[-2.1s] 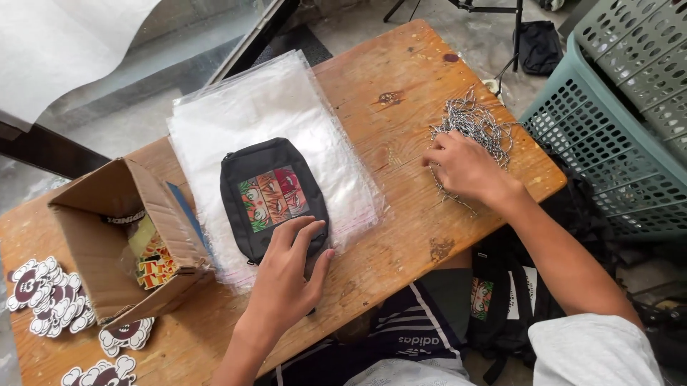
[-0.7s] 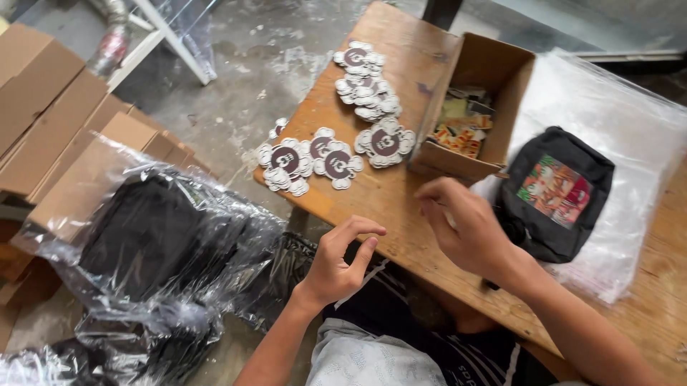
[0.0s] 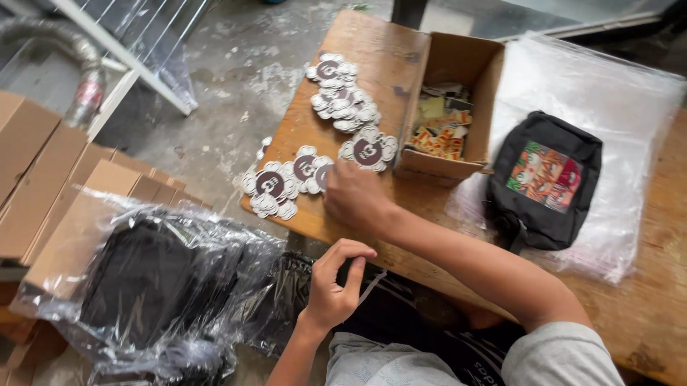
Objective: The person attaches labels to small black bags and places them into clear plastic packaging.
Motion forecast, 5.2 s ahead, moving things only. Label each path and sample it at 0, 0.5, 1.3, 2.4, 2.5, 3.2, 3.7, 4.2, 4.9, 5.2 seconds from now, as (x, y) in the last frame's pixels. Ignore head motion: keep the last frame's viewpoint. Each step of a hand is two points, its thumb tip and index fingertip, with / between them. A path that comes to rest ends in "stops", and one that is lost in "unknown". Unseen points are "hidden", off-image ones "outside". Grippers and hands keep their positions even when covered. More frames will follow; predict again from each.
black pouch with anime print: (544, 179) (544, 179) (544, 179) (544, 179) (544, 179) (544, 179) (544, 179) (544, 179) (587, 165) (586, 164)
brown and white cartoon tag: (327, 177) (480, 221) (590, 176) (609, 193) (608, 195) (597, 197) (592, 191) (591, 198) (625, 184) (616, 210)
black and white string: (372, 285) (402, 306) hidden (604, 188) (599, 193) (620, 191) (600, 193) (625, 192) (651, 182) hidden
left hand: (362, 257)/(372, 257) (405, 223)/(459, 258) (565, 185)/(572, 187) (564, 197)/(600, 188) (564, 195)/(599, 187) (562, 198)/(589, 194) (554, 195)/(587, 185) (549, 208)/(579, 175) (546, 192)/(567, 152) (553, 229)/(582, 233)
right hand: (327, 185)/(336, 184) (486, 242)/(480, 225) (619, 179)/(622, 170) (605, 196)/(616, 176) (599, 197)/(598, 182) (645, 185)/(640, 182) (614, 190)/(606, 188) (625, 193)/(621, 192) (663, 187)/(660, 185) (673, 203)/(679, 202)

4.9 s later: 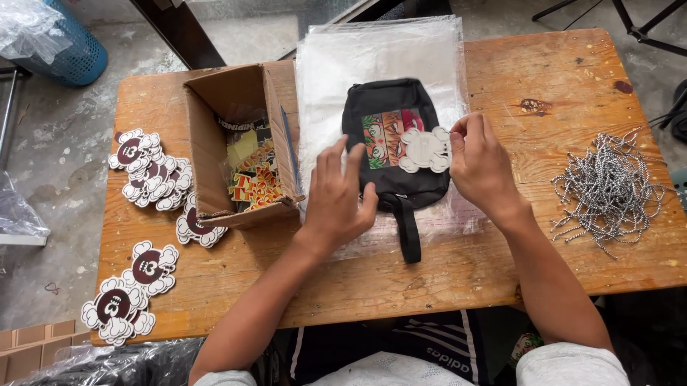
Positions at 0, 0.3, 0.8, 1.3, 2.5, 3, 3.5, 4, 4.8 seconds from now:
brown and white cartoon tag: (426, 149) (427, 177) (430, 229) (419, 230) (409, 212) stops
black and white string: (450, 134) hidden hidden hidden (403, 190) (395, 186) (389, 189) (396, 198) (395, 194)
left hand: (368, 187)/(363, 144) (395, 215)/(415, 210) (394, 201)/(394, 194) (396, 204)/(395, 218) (397, 194)/(397, 191) (392, 191)/(388, 184) (390, 190)/(378, 181) (388, 193)/(383, 181) (391, 189)/(396, 188)
right hand: (459, 136)/(458, 134) (460, 156)/(462, 154) (413, 214)/(413, 193) (401, 208)/(408, 191) (412, 185)/(404, 171) (402, 183)/(398, 173) (397, 189)/(389, 185) (402, 196)/(403, 198) (401, 188)/(399, 188)

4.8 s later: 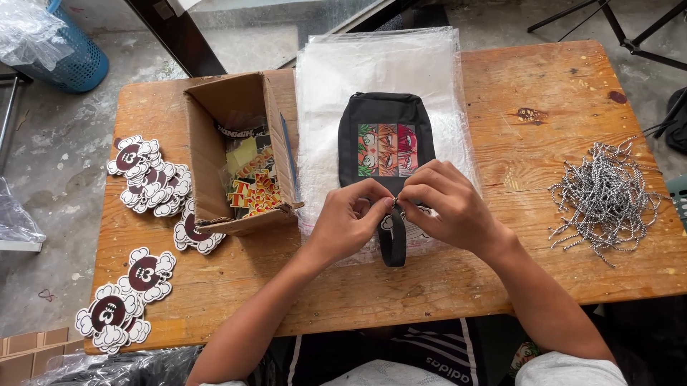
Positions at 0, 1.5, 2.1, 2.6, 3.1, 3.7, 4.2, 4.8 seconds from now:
black and white string: (395, 204) (394, 200) (391, 224) (395, 211) (391, 205) (395, 208) stops

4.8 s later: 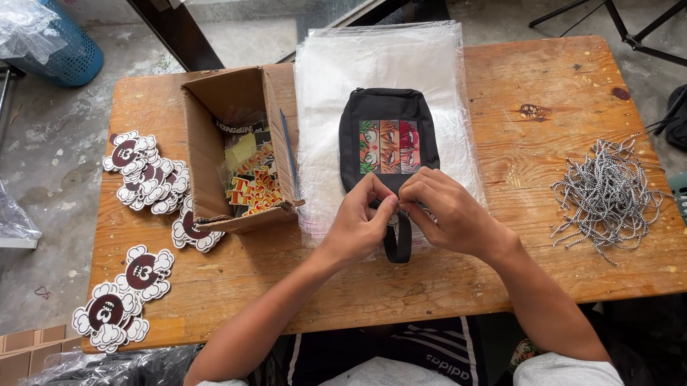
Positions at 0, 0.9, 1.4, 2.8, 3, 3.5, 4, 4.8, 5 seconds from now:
black pouch with anime print: (389, 148) (384, 153) (381, 154) (456, 216) (464, 223) (484, 248) (476, 293) (440, 176) (434, 166)
brown and white cartoon tag: (421, 218) (435, 218) (415, 192) (480, 261) (486, 252) (507, 278) (517, 323) (459, 208) (447, 190)
black and white string: (399, 204) (406, 205) (391, 203) (468, 286) (486, 280) (513, 300) (532, 352) hidden hidden
clear plastic bag: (385, 129) (385, 129) (385, 129) (385, 129) (385, 129) (380, 139) (402, 141) (427, 157) (436, 162)
left hand: (390, 198)/(393, 199) (383, 201)/(382, 204) (380, 210)/(373, 212) (455, 229)/(437, 215) (422, 212)/(425, 242) (375, 227)/(373, 219) (400, 209)/(395, 214) (441, 230)/(438, 229) (437, 224)/(436, 226)
right hand: (402, 202)/(398, 204) (423, 205)/(435, 210) (419, 201)/(421, 208) (482, 276)/(496, 238) (497, 269)/(506, 251) (535, 284)/(533, 264) (554, 338)/(523, 294) (443, 216)/(451, 205) (438, 210)/(444, 202)

